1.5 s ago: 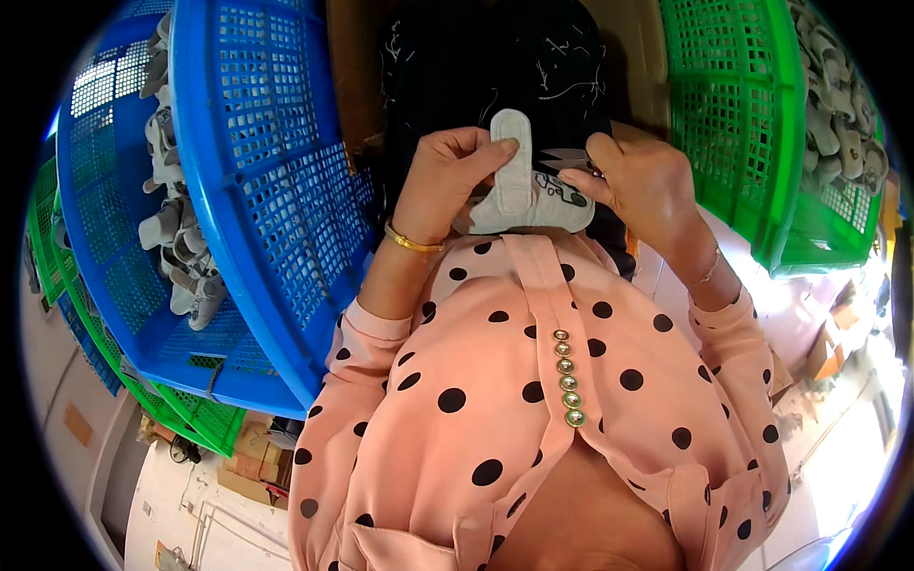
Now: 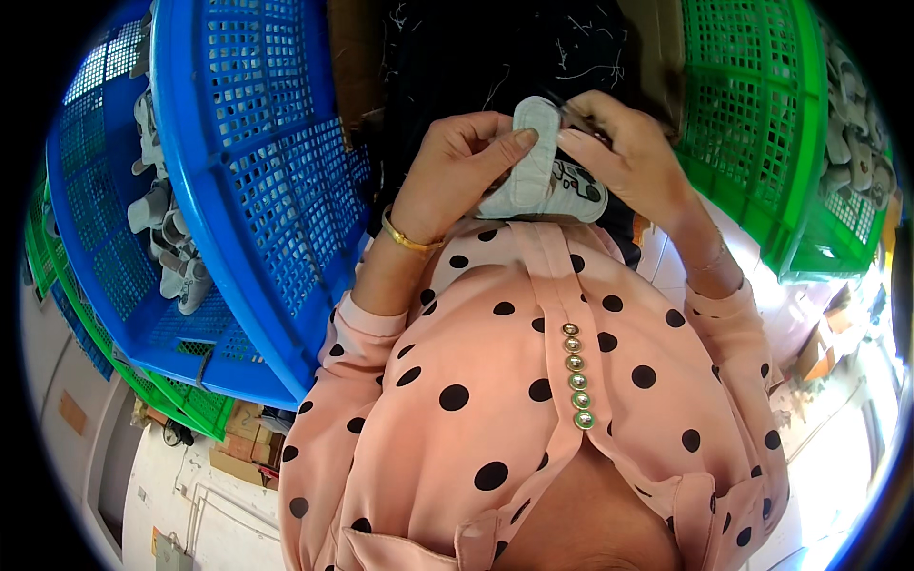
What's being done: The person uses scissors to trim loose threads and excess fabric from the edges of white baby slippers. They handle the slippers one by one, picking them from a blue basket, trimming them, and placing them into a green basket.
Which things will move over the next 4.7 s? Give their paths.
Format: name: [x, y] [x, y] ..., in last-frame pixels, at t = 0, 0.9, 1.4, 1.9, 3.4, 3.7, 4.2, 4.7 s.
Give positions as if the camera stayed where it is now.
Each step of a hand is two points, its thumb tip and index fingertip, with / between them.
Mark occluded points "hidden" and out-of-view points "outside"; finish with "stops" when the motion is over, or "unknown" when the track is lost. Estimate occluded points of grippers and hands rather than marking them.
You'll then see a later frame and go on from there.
small metal thread scissors: [583, 126] [580, 111] [579, 116] [589, 110] [578, 122] [587, 107] [580, 90] [562, 122]
left hand: [534, 140]/[533, 151] [514, 137]/[511, 128] [527, 144]/[525, 117] [529, 126]/[527, 113] [518, 117]/[528, 101] [456, 108]/[453, 88] [519, 145]/[509, 140] [527, 159]/[522, 138]
right hand: [558, 129]/[573, 130] [555, 121]/[548, 143] [557, 121]/[557, 148] [575, 131]/[608, 126] [555, 129]/[566, 134] [559, 118]/[566, 135] [555, 105]/[555, 122] [536, 129]/[544, 151]

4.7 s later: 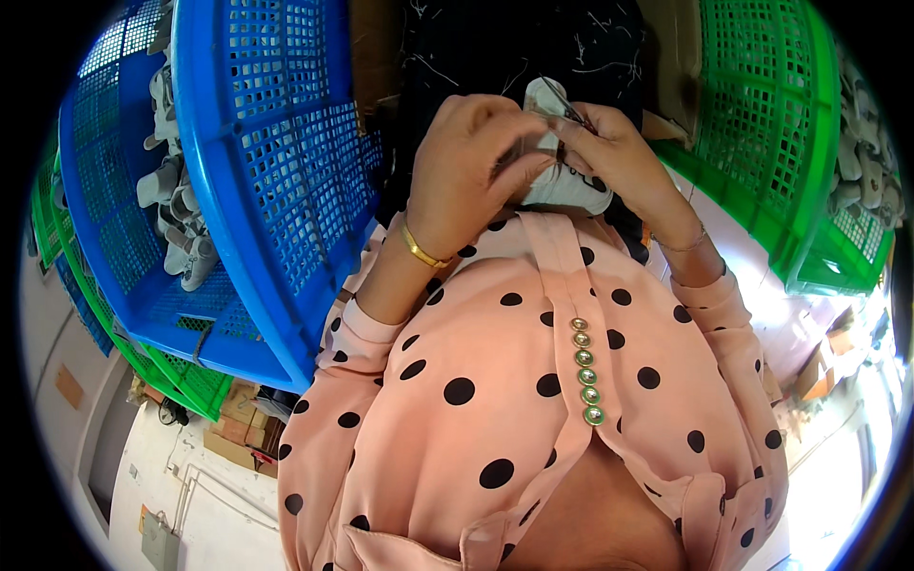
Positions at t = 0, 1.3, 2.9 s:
white baby slipper: [553, 180] [530, 171] [516, 174]
small metal thread scissors: [576, 116] [553, 132] [559, 139]
left hand: [538, 150]/[534, 127] [490, 117]/[491, 125] [496, 120]/[514, 111]
right hand: [549, 121]/[556, 144] [548, 144]/[586, 144] [541, 152]/[588, 139]

